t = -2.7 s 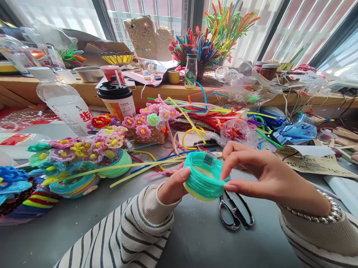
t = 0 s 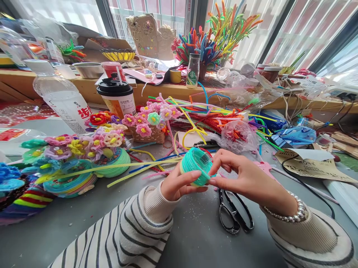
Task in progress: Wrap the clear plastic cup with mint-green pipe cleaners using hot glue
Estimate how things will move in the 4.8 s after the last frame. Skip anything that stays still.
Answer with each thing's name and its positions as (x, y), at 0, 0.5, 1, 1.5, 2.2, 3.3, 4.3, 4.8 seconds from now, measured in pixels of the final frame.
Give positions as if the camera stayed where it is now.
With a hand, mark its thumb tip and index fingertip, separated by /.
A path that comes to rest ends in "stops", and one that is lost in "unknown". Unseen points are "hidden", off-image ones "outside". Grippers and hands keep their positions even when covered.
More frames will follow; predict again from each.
left hand: (202, 173)/(204, 160) (200, 172)/(201, 155) (201, 173)/(199, 152) (201, 172)/(202, 153) (200, 173)/(203, 160) stops

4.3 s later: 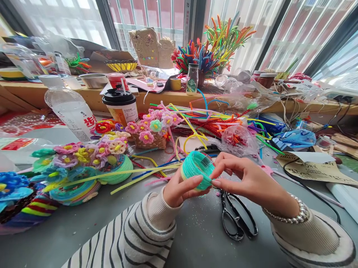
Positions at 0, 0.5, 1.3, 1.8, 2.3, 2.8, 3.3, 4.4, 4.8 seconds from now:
plastic cup wrapped in mint-green and yellow pipe cleaners: (198, 170) (198, 171) (201, 168) (201, 164) (201, 165) (201, 164) (202, 165) (182, 151) (207, 167)
left hand: (204, 176)/(205, 164) (204, 178)/(205, 165) (205, 182)/(207, 167) (211, 181)/(195, 163) (210, 180)/(194, 165) (212, 180)/(195, 164) (209, 181)/(192, 166) (172, 161)/(191, 161) (215, 193)/(214, 169)
right hand: (212, 184)/(212, 183) (211, 183)/(212, 184) (216, 179)/(216, 178) (217, 170)/(219, 172) (218, 169)/(219, 171) (220, 166)/(215, 168) (217, 170)/(217, 173) (226, 173)/(222, 177) (211, 188)/(209, 155)

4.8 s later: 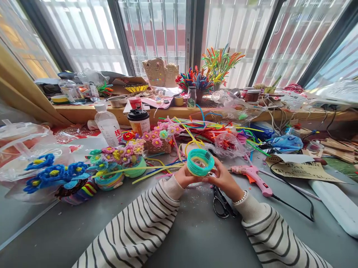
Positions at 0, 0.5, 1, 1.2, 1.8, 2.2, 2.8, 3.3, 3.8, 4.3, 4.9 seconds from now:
left hand: (205, 179)/(206, 164) (201, 178)/(205, 164) (197, 174)/(200, 166) (196, 174)/(199, 171) (196, 175)/(199, 174) (197, 176)/(199, 174) (196, 176)/(202, 172) (196, 176)/(201, 175) stops
right hand: (202, 177)/(203, 155) (205, 174)/(208, 158) (207, 174)/(213, 158) (207, 176)/(213, 159) unknown

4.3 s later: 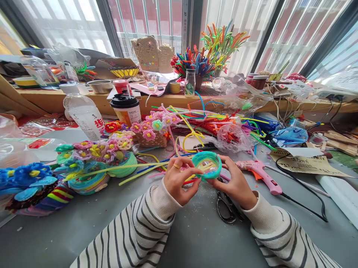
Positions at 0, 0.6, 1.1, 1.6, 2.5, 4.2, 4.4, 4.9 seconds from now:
plastic cup wrapped in mint-green and yellow pipe cleaners: (206, 165) (206, 166) (202, 171) (202, 171) (202, 172) hidden (217, 182) (210, 172)
left hand: (198, 179)/(203, 173) (197, 178)/(203, 175) (201, 180)/(200, 180) (199, 180)/(200, 182) (200, 180)/(199, 181) (174, 154)/(173, 173) (181, 159)/(182, 159) (181, 161)/(182, 164)
right hand: (208, 179)/(212, 159) (207, 180)/(211, 159) (205, 185)/(206, 164) stops

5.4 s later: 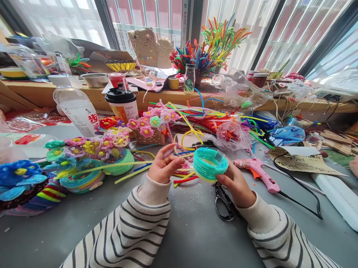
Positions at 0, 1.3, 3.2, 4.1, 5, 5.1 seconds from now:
plastic cup wrapped in mint-green and yellow pipe cleaners: (210, 165) (216, 159) hidden (231, 169) (211, 164) (211, 164)
left hand: (184, 159)/(177, 146) (186, 158)/(181, 156) (183, 157)/(178, 165) (190, 161)/(185, 160) (178, 152)/(176, 167) (181, 155)/(178, 166)
right hand: (215, 174)/(209, 157) (214, 170)/(226, 152) unknown

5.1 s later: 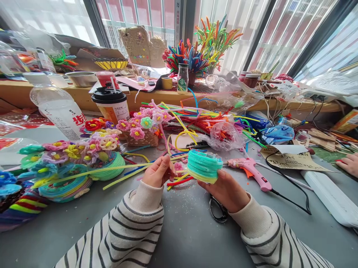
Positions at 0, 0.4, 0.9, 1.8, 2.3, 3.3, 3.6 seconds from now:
plastic cup wrapped in mint-green and yellow pipe cleaners: (204, 166) (204, 166) (203, 165) (202, 166) (202, 167) (198, 170) (195, 172)
left hand: (173, 158)/(170, 169) (183, 165)/(178, 164) (177, 161)/(173, 161) (177, 160)/(174, 163) (179, 161)/(176, 164) (184, 170)/(174, 151) (193, 185)/(179, 149)
right hand: (215, 168)/(200, 161) (215, 170)/(200, 162) (213, 169)/(197, 157) (212, 170)/(197, 156) (212, 170)/(195, 156) (202, 183)/(201, 162) (200, 188)/(201, 164)

